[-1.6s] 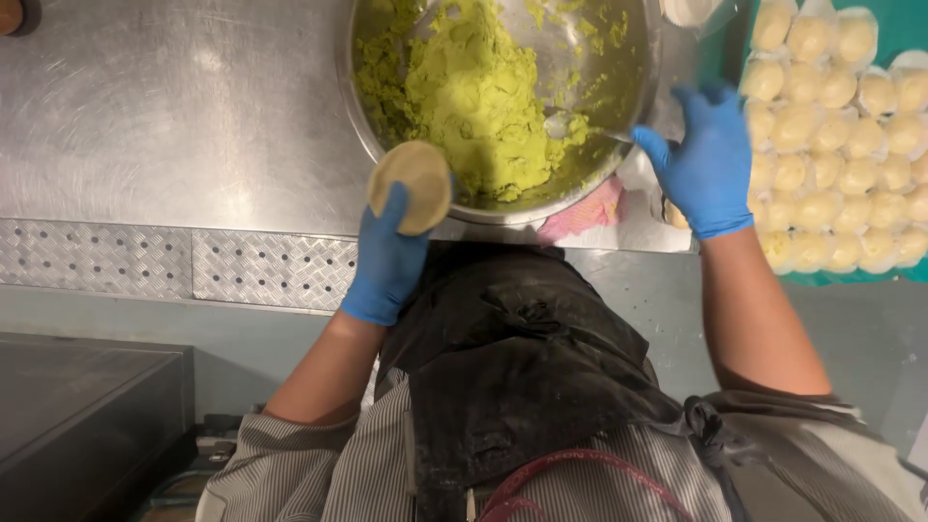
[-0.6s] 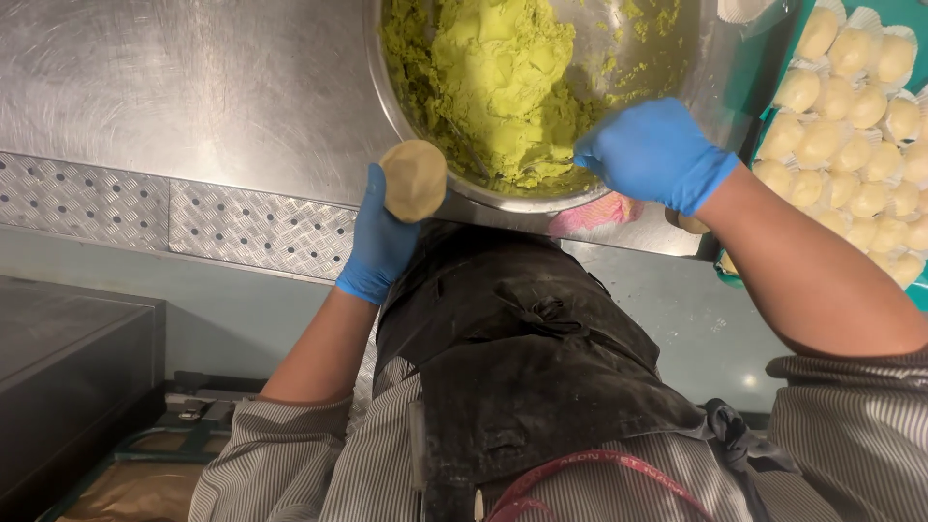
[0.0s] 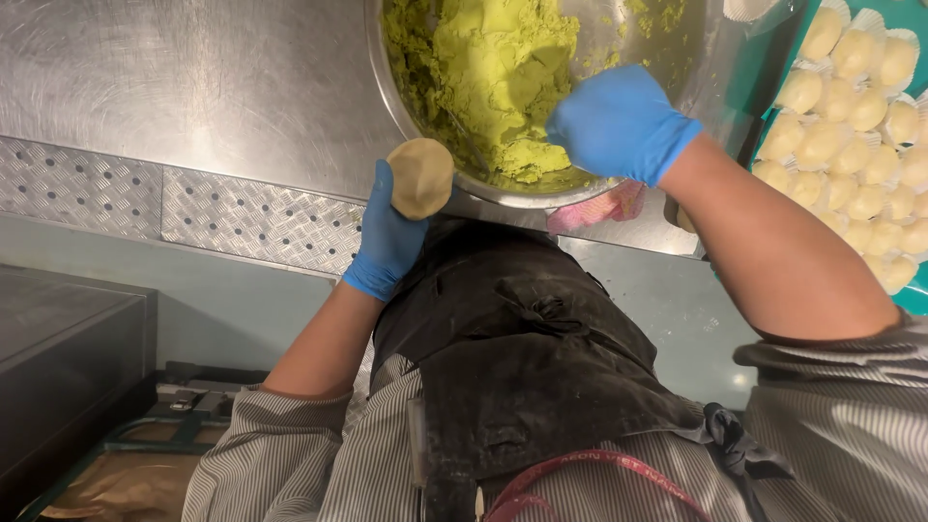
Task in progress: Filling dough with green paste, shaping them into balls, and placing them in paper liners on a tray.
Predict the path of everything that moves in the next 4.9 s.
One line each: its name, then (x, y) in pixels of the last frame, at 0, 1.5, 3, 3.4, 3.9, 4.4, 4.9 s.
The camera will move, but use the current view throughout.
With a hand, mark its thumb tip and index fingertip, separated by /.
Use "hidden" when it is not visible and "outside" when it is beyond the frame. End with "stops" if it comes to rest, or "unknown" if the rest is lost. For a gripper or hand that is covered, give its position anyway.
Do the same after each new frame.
round dough piece: (419, 177) (532, 165) (528, 175) (532, 172) (538, 162) (513, 177) (524, 208)
metal spoon: hidden (603, 159) (640, 100) stops
left hand: (377, 167)/(421, 152) (525, 162)/(545, 135) (518, 176)/(537, 151) (524, 181)/(549, 156) (533, 195)/(540, 132) (501, 187)/(524, 159) (505, 207)/(535, 180)
right hand: (574, 136)/(557, 138) (676, 187)/(664, 179) (687, 78)/(703, 29) (544, 236)/(544, 175) (557, 213)/(551, 166) (625, 153)/(643, 130) (598, 173)/(594, 135)

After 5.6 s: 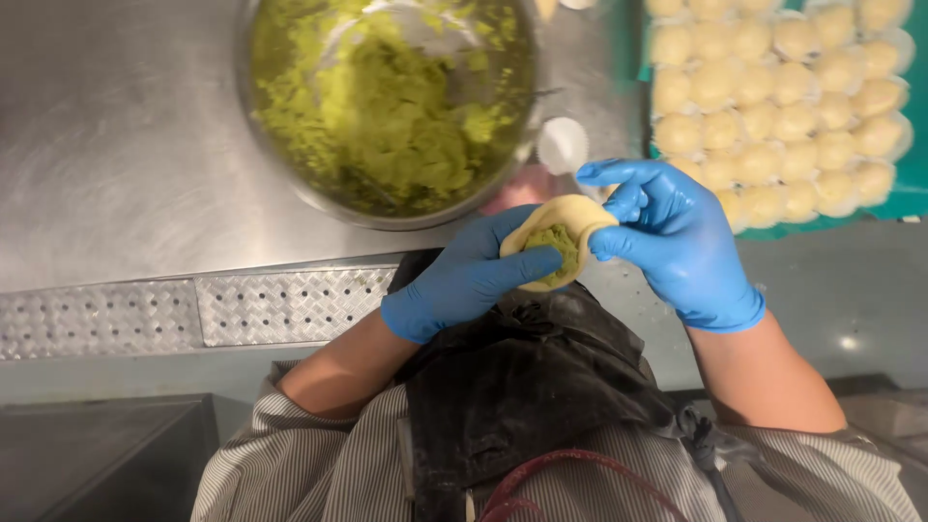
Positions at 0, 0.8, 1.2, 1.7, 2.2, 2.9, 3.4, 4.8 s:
round dough piece: (557, 242) (662, 242) (651, 253) (664, 237) (667, 262) (658, 234) (670, 238) (666, 262)
left hand: (543, 262)/(563, 228) (660, 228)/(682, 204) (689, 254)/(697, 210) (689, 234)/(711, 189) (677, 253)/(702, 221) (680, 223)/(698, 191) (664, 201)/(691, 183) (681, 239)/(717, 212)
right hand: (595, 244)/(600, 196) (696, 228)/(716, 224) (682, 272)/(718, 264) (705, 232)/(712, 222) (680, 277)/(712, 242) (696, 241)/(701, 229) (707, 241)/(712, 215) (670, 273)/(680, 225)

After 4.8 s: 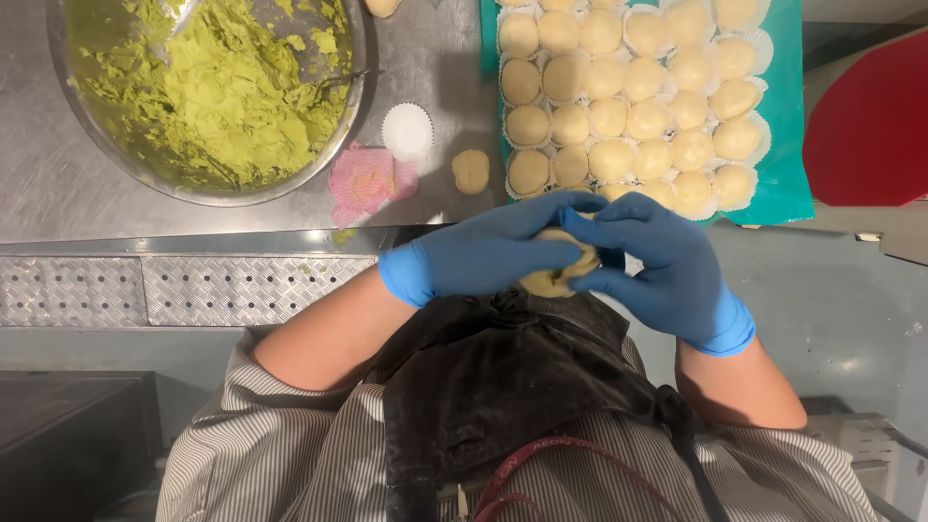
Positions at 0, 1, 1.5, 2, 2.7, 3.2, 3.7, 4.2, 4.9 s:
round dough piece: (558, 262) (553, 264) (558, 288) (540, 271) (565, 278) (572, 284) (586, 260) (677, 235) (524, 135)
white paper liner: (407, 130) (407, 130) (407, 130) (407, 130) (407, 130) (407, 130) (407, 130) (426, 139) (420, 113)
left hand: (567, 241)/(605, 214) (556, 249)/(600, 204) (566, 236)/(588, 263) (491, 167)/(614, 162) (541, 190)/(621, 218) (534, 197)/(627, 208) (541, 193)/(618, 183) (416, 143)/(415, 103) (405, 135)/(384, 79)
right hand: (564, 274)/(573, 227) (570, 293)/(582, 263) (559, 316)/(582, 283) (561, 268)/(580, 259) (563, 315)/(581, 271) (572, 300)/(586, 263) (600, 260)/(602, 251) (780, 205)/(694, 207) (511, 130)/(516, 121)

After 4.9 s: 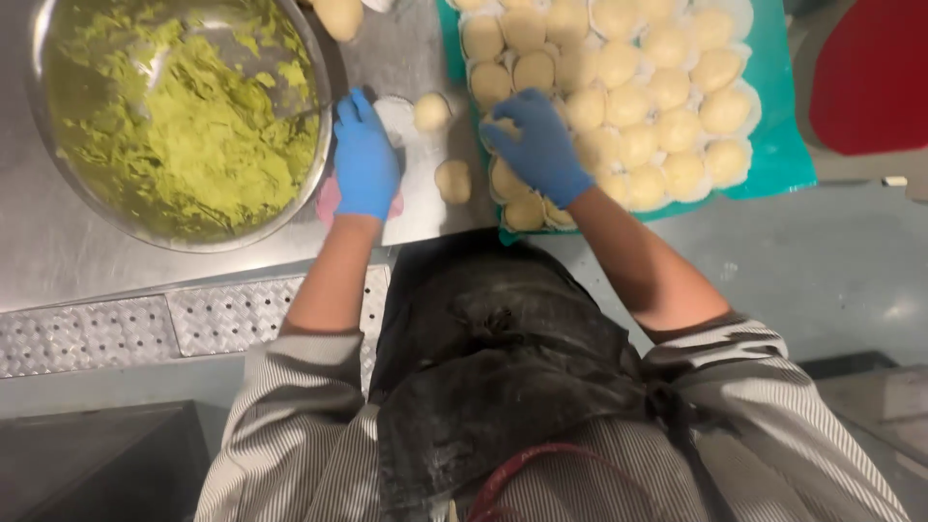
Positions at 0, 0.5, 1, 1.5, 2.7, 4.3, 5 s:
round dough piece: (503, 132) (452, 101) (529, 156) (576, 169) (539, 172) (610, 9) (610, 9)
white paper liner: (394, 122) (396, 121) (464, 134) (515, 163) (571, 153) hidden (556, 29)
white paper liner: hidden (393, 112) (356, 123) stops
left hand: (385, 144)/(355, 90) (386, 141)/(366, 108) (442, 144)/(451, 103) (496, 133)/(497, 122) (536, 179)/(525, 124) (399, 242)/(444, 240) (467, 315)/(458, 273)
right hand: (488, 128)/(493, 118) (455, 114)/(448, 78) (565, 162)/(511, 97) (590, 186)/(591, 102) (564, 167)/(583, 102) outside (472, 236)/(463, 209)

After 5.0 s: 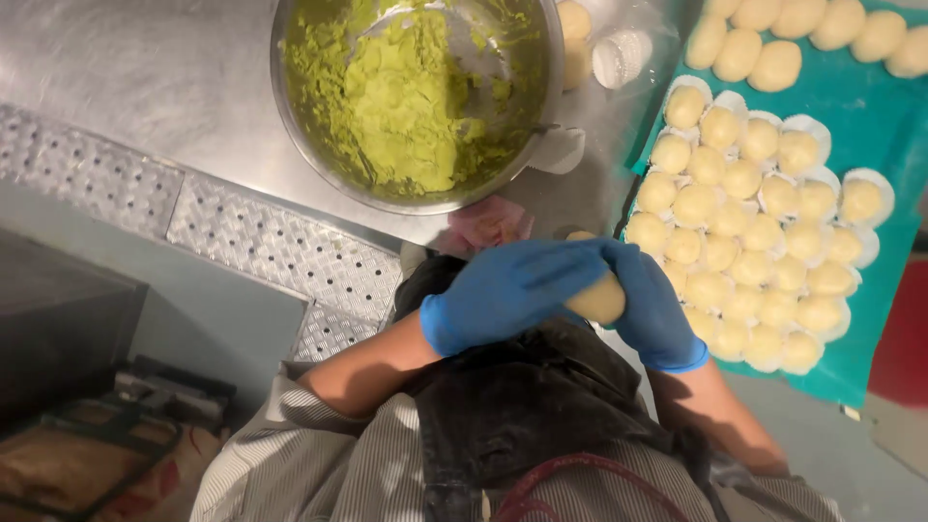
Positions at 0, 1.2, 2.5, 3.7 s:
round dough piece: (596, 293) (524, 270) (542, 276) (506, 272)
left hand: (577, 303)/(595, 267) (513, 258)/(522, 227) (521, 289)/(526, 239) (495, 253)/(494, 216)
right hand: (602, 250)/(593, 228) (522, 252)/(527, 239) (551, 272)/(555, 269) (519, 265)/(524, 258)

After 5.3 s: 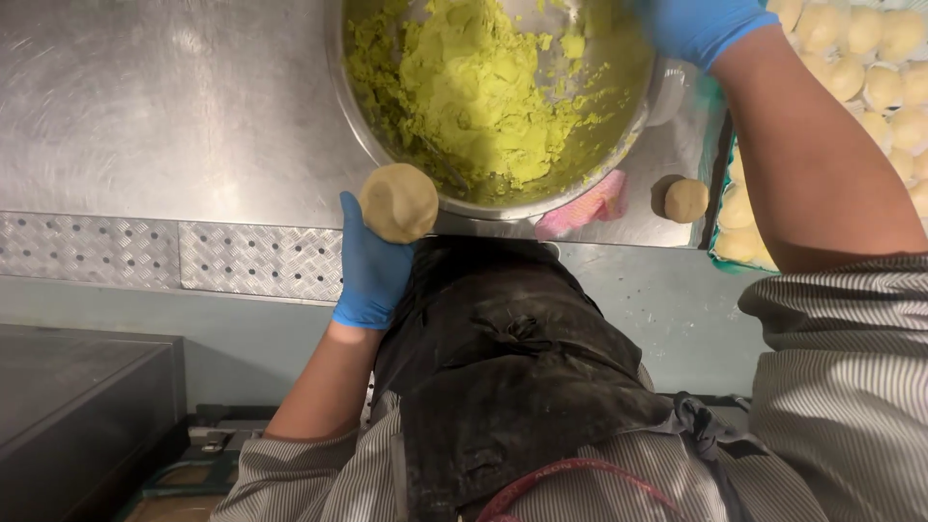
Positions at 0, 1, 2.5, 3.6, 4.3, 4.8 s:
metal spoon: hidden (597, 125) (617, 135) (570, 143) (514, 149) (501, 155)
round dough piece: (399, 202) (418, 187) (483, 155) (409, 163) (413, 181) (414, 179)
left hand: (347, 195)/(394, 175) (380, 183)/(419, 157) (476, 164)/(485, 131) (408, 183)/(408, 147) (373, 169)/(394, 151) (372, 166)/(398, 152)
right hand: (642, 17)/(634, 8) (665, 106)/(644, 94) (788, 134)/(749, 201) (609, 149)/(594, 134) (540, 147)/(550, 171) (521, 160)/(540, 178)

